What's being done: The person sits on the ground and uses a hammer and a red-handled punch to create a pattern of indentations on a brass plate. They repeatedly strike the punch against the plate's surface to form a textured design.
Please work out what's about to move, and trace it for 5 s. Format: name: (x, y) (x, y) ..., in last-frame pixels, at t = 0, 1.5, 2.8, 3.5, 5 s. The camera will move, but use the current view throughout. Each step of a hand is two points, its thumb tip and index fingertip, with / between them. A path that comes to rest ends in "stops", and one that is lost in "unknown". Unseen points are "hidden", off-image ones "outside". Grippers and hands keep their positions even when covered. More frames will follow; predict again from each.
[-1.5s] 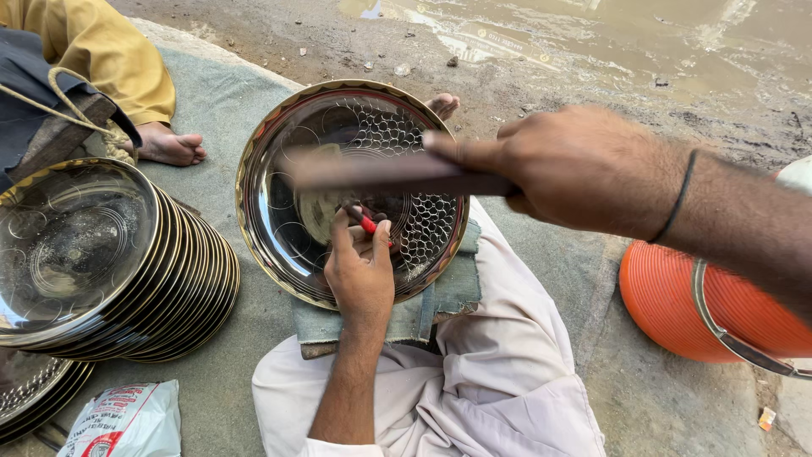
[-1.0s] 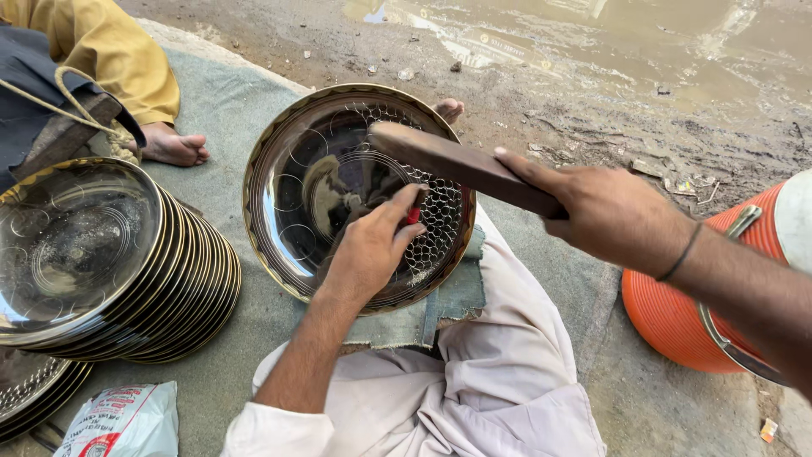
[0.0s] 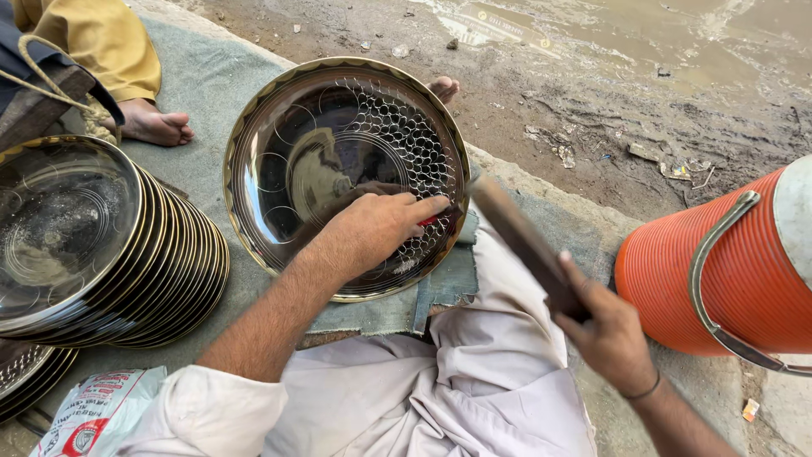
wooden mallet stick: (558, 279) (542, 218) (451, 155) (516, 148) (568, 280)
red-handled punch: (434, 217) (403, 204) (367, 229) (389, 216) (429, 232)
left hand: (422, 232)/(441, 198) (411, 220)/(403, 174) (385, 228)/(352, 207) (402, 229)/(379, 189) (421, 250)/(438, 212)
right hand: (546, 311)/(566, 252) (570, 263)/(543, 181) (494, 165)/(417, 126) (545, 207)/(512, 112) (573, 318)/(579, 254)

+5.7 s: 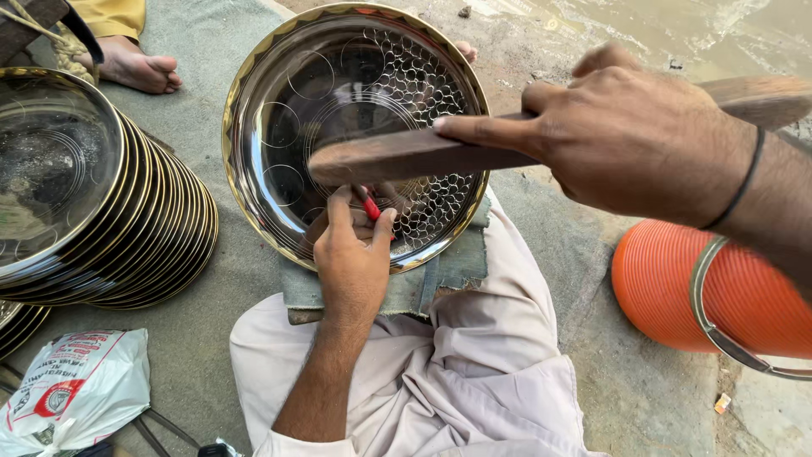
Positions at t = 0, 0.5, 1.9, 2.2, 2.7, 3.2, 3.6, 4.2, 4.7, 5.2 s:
wooden mallet stick: (533, 137) (537, 135) (526, 163) (511, 137) (526, 139) (572, 248) (584, 295) (477, 134) (552, 126) (538, 292)
red-handled punch: (370, 207) (405, 192) (399, 200) (373, 208) (412, 197) (438, 215) (439, 232) (382, 211) (418, 212) (438, 250)
left hand: (390, 215)/(357, 187) (417, 208)/(399, 161) (411, 217)/(395, 174) (391, 215)/(363, 184) (425, 215)/(408, 164) (434, 236)/(455, 190) (430, 249)/(455, 219) (401, 230)/(382, 201) (421, 239)/(420, 182) (428, 272)/(454, 236)
right hand: (536, 134)/(434, 113) (577, 149)/(526, 88) (568, 189)/(526, 135) (535, 141)/(456, 115) (566, 174)/(511, 94) (578, 293)/(578, 215) (561, 319)/(605, 269) (509, 182)/(456, 100) (557, 190)/(543, 85) (542, 331)/(554, 271)

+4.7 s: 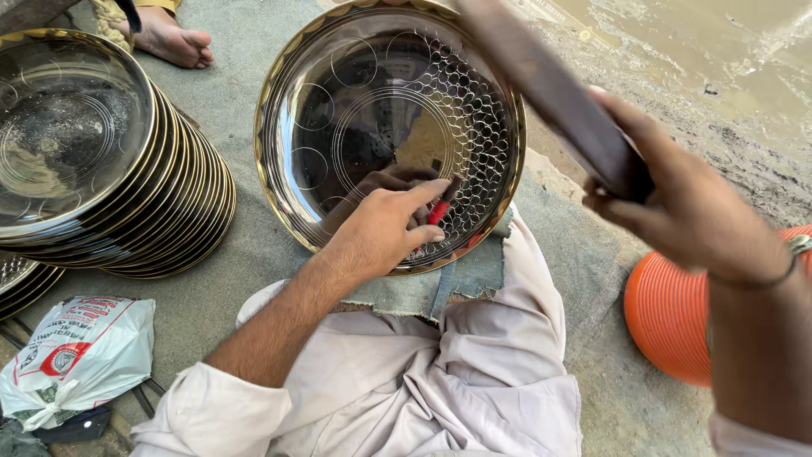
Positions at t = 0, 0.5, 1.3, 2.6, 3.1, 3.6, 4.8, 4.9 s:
wooden mallet stick: (590, 137) (549, 303) (637, 224) (535, 262) (550, 216) (511, 143) (542, 198) (525, 135)
red-handled punch: (440, 209) (457, 249) (383, 177) (413, 213) (386, 198) (374, 200) (393, 201) (384, 198)
left hand: (441, 237)/(446, 180) (444, 271)/(474, 237) (397, 196)/(383, 150) (413, 237)/(424, 189) (397, 218)/(383, 178) (391, 215)/(370, 178) (402, 223)/(387, 181) (398, 219)/(381, 178)
right hand: (586, 203)/(586, 94) (549, 343)/(569, 284) (522, 248)/(597, 191) (542, 303)/(552, 246) (564, 264)/(556, 207) (543, 171)/(515, 141) (583, 234)/(562, 171) (565, 185)/(546, 136)

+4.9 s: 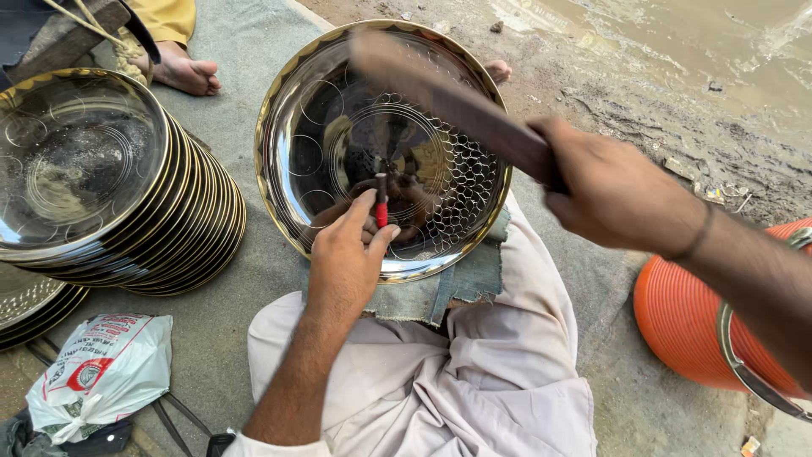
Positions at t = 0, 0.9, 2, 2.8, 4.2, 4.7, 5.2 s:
wooden mallet stick: (514, 142) (535, 165) (485, 129) (556, 351) (617, 288) (569, 164) (537, 79)
red-handled punch: (382, 211) (400, 208) (374, 214) (391, 216) (425, 196) (418, 190) (392, 184)
left hand: (396, 230)/(378, 192) (408, 232)/(396, 193) (396, 228)/(375, 198) (408, 228)/(387, 188) (428, 221)/(424, 175) (427, 211)/(412, 172) (415, 194)/(390, 173)
right hand: (556, 189)/(534, 142) (561, 217)/(541, 167) (527, 172)/(502, 127) (526, 381)/(537, 353) (583, 327)/(601, 296) (569, 176)/(537, 145) (505, 90)/(482, 72)

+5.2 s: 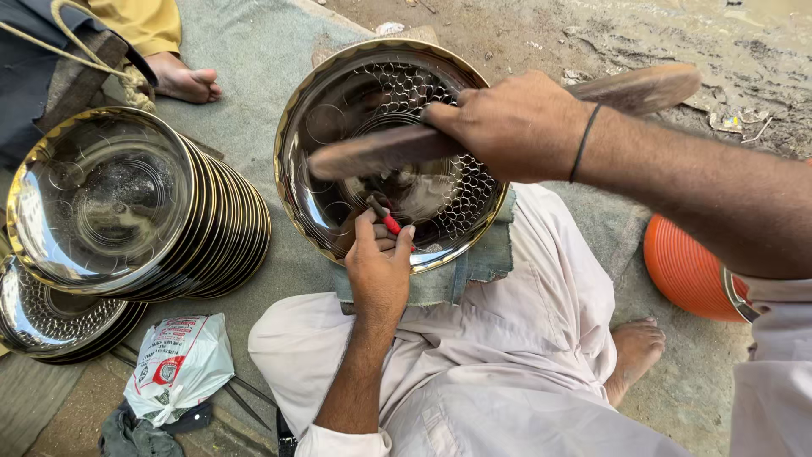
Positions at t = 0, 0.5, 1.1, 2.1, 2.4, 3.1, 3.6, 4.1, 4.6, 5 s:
wooden mallet stick: (501, 123) (488, 141) (552, 274) (469, 125) (541, 120) (508, 211) (480, 141) (531, 113) (534, 127) (499, 132)
red-handled punch: (390, 221) (402, 214) (445, 228) (389, 225) (411, 215) (368, 210) (378, 224) (370, 236) (388, 225) (375, 236)
left hand: (410, 228)/(386, 211) (419, 228)/(399, 200) (443, 242)/(453, 208) (411, 227)/(388, 223) (428, 228)/(413, 204) (383, 215)/(366, 193) (395, 235)/(365, 200) (388, 237)/(354, 219) (405, 238)/(380, 206) (393, 237)/(366, 228)
right hand: (474, 138)/(452, 121) (485, 157)/(483, 138) (555, 303)/(559, 255) (464, 134)/(441, 114) (519, 139)/(492, 121) (505, 242)/(498, 176) (492, 168)/(430, 94) (463, 143)/(391, 121) (489, 152)/(412, 124) (476, 148)/(389, 135)

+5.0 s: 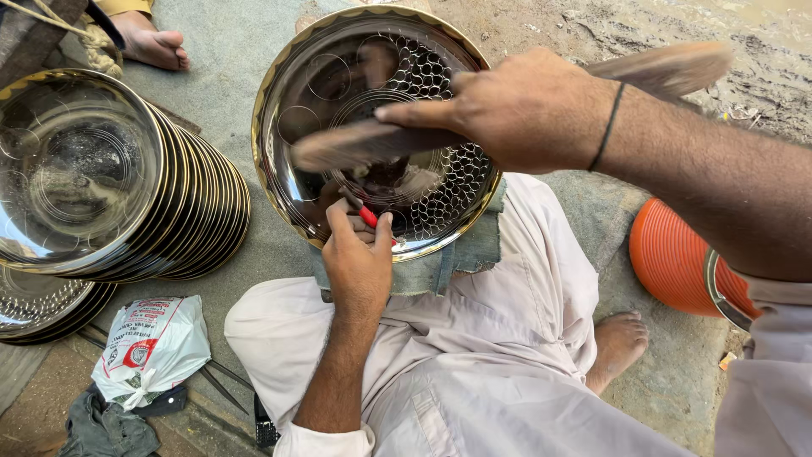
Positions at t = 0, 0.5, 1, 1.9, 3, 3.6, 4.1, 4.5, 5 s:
wooden mallet stick: (507, 110) (432, 107) (581, 120) (501, 81) (585, 293) (556, 284) (623, 257) (465, 124) (538, 154)
red-handled punch: (368, 216) (365, 215) (412, 198) (382, 209) (454, 221) (454, 226) (402, 189) (385, 201) (415, 187)
left hand: (387, 218)/(359, 207) (386, 217)/(360, 212) (425, 219)/(413, 182) (402, 211)/(379, 198) (451, 239)/(480, 205) (446, 243)/(472, 215) (418, 203)/(405, 163) (405, 207)/(374, 184) (426, 206)/(410, 163)
right hand: (481, 127)/(389, 108) (434, 118)/(345, 101) (543, 133)/(466, 97) (454, 101)/(364, 71) (561, 312)/(592, 254) (550, 307)/(553, 253) (537, 280)/(565, 249) (464, 198)/(482, 113) (541, 205)/(536, 128)

